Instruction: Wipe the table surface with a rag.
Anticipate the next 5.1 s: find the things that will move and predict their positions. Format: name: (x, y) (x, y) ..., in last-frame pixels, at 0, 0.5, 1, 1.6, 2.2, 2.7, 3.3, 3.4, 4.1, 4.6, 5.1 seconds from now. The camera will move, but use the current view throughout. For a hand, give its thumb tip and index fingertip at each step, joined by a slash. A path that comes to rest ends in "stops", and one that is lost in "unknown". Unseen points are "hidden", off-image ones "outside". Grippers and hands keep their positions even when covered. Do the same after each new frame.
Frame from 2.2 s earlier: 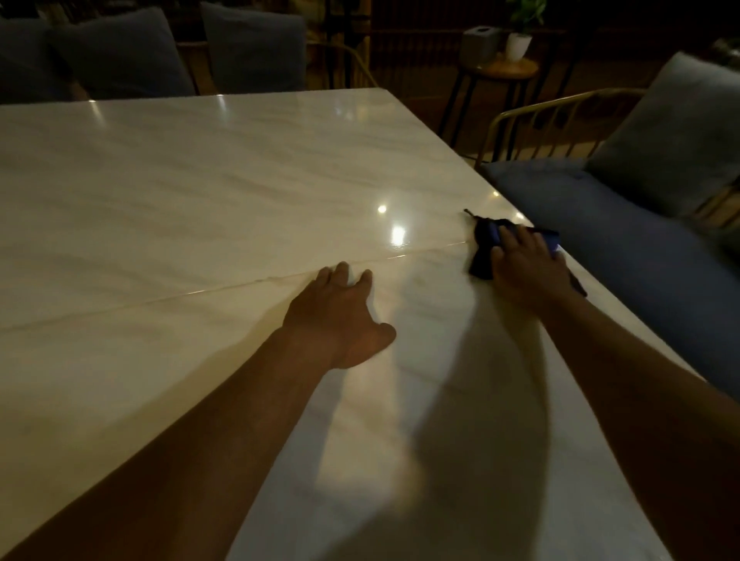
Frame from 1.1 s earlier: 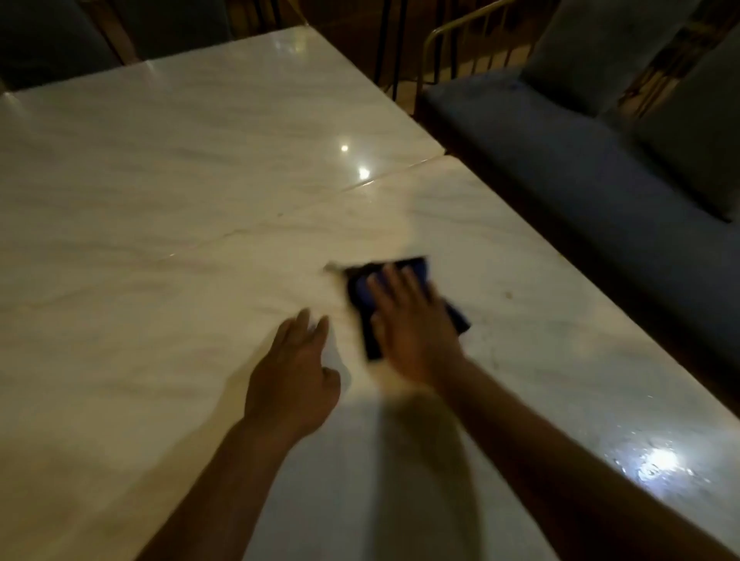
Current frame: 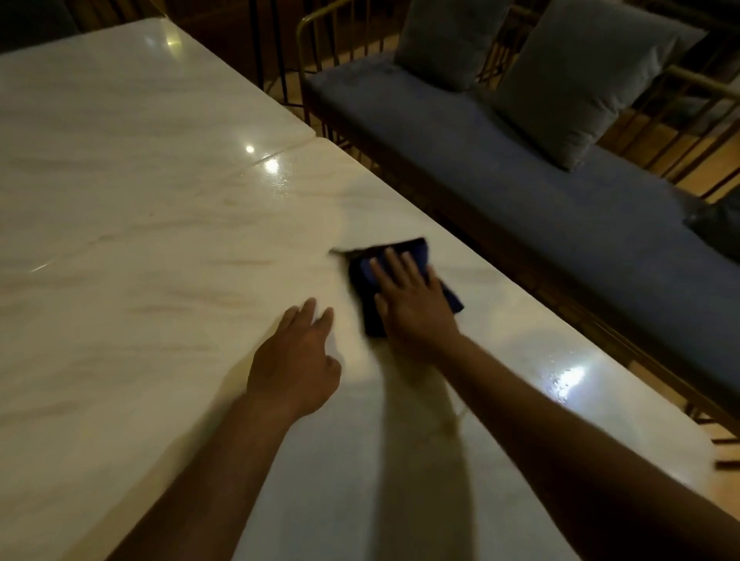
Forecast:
dark blue rag: (395, 282) (485, 282) (570, 376) (527, 544) outside (635, 514) outside outside hidden hidden hidden
left hand: (333, 348)/(329, 297) (334, 413)/(330, 355) (353, 481)/(348, 411) outside/(371, 554) outside/(428, 548) outside outside outside unknown
right hand: (376, 292)/(375, 259) (463, 283)/(472, 253) (543, 380)/(546, 343) outside/(498, 495) outside/(539, 536) (607, 518)/(619, 465) outside outside unknown

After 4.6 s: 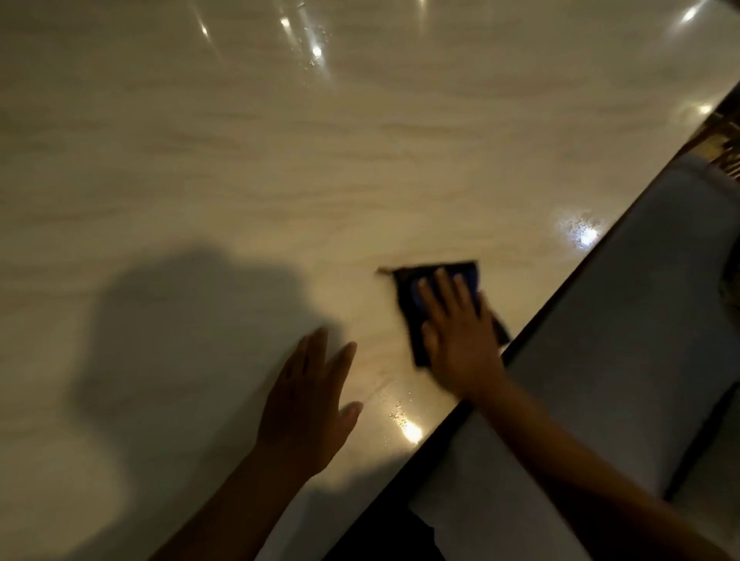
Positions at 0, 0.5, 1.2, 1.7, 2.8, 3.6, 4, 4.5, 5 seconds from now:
dark blue rag: (444, 309) (453, 272) (262, 486) outside outside outside outside outside outside
left hand: (358, 409)/(346, 347) (313, 426)/(301, 362) outside outside outside outside outside outside outside
right hand: (425, 329)/(426, 286) (433, 282)/(439, 248) (229, 502)/(258, 441) outside/(122, 553) outside outside outside outside outside

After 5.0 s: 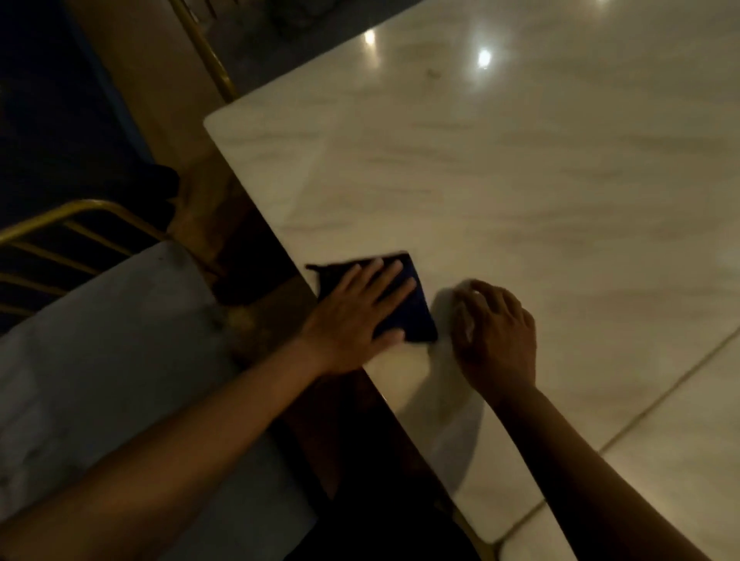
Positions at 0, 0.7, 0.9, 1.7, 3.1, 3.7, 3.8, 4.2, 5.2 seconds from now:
dark blue rag: (377, 301) (284, 163) (276, 102) (318, 108) (424, 48) (488, 8) (489, 6) outside outside
left hand: (399, 329)/(406, 280) (307, 176)/(301, 142) (293, 118)/(289, 86) (323, 130)/(346, 100) (409, 69)/(448, 59) (470, 26)/(509, 18) (468, 23)/(508, 18) (497, 15)/(536, 6) outside
right hand: (460, 322)/(459, 296) (362, 208)/(363, 186) (332, 158)/(339, 137) (372, 114)/(384, 105) (397, 88)/(416, 89) (492, 58)/(510, 61) (492, 56)/(511, 57) (500, 37)/(515, 45) outside

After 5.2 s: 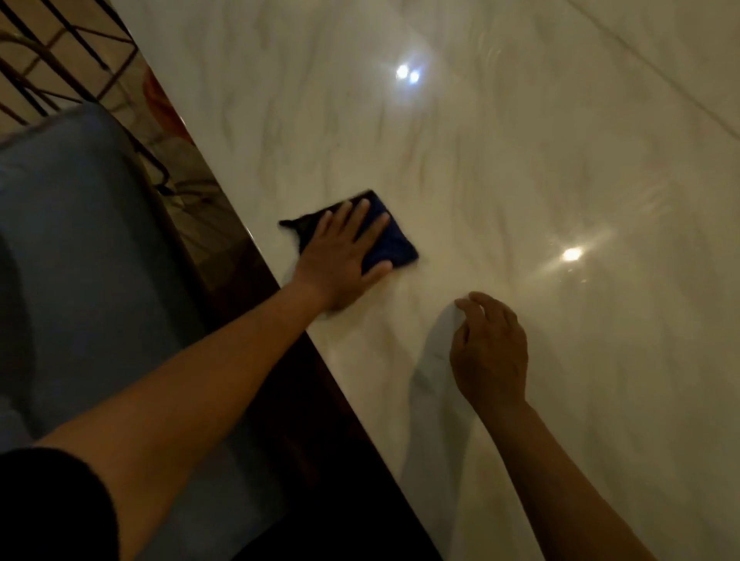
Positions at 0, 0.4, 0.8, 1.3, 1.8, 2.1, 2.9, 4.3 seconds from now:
dark blue rag: (356, 237) (343, 257) (281, 127) (246, 53) (257, 30) (266, 18) outside outside
left hand: (387, 265)/(381, 220) (362, 286)/(376, 239) (306, 144)/(299, 106) (271, 63)/(264, 34) (267, 32)/(283, 15) outside outside outside
right hand: (469, 324)/(465, 305) (411, 258)/(405, 239) (353, 158)/(348, 142) (326, 112)/(328, 106) (267, 35)/(273, 30) (234, 3)/outside outside outside

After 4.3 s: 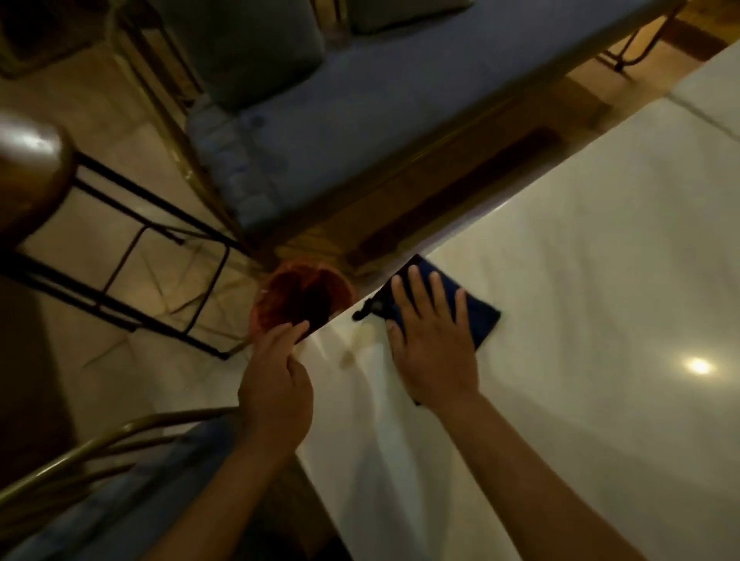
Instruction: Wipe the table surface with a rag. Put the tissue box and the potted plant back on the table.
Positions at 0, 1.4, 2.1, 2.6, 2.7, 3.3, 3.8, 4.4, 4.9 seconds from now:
dark blue rag: (430, 318) outside outside outside outside (4, 153) stops
gray tissue box: hidden outside outside outside outside outside outside outside (420, 176)
left hand: (290, 359)/(304, 323) outside outside outside outside outside outside (6, 241)/outside (490, 341)/(410, 238)
right hand: (391, 321)/(400, 281) outside outside outside outside (6, 161)/outside outside (48, 155)/(75, 133) (612, 252)/(648, 199)

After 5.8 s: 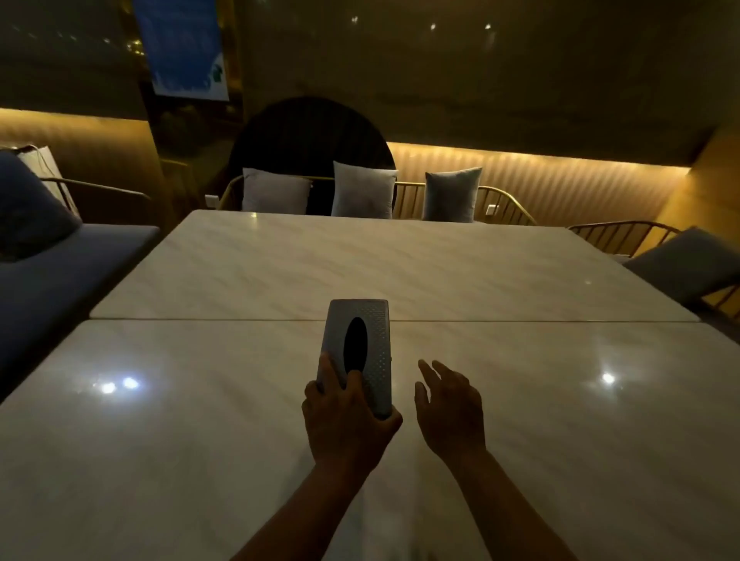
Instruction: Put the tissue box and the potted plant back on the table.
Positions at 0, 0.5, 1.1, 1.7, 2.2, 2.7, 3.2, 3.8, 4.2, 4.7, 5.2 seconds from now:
gray tissue box: (356, 353) (397, 319) (392, 317) (394, 323) (394, 323) hidden hidden hidden hidden hidden hidden
left hand: (397, 410)/(358, 378) (438, 347)/(405, 332) (430, 338)/(396, 314) (378, 427)/(349, 395) outside unknown
right hand: (418, 390)/(424, 366) (447, 347)/(443, 331) (440, 352)/(437, 344) (404, 394)/(400, 374) (164, 552)/(144, 515) outside unknown

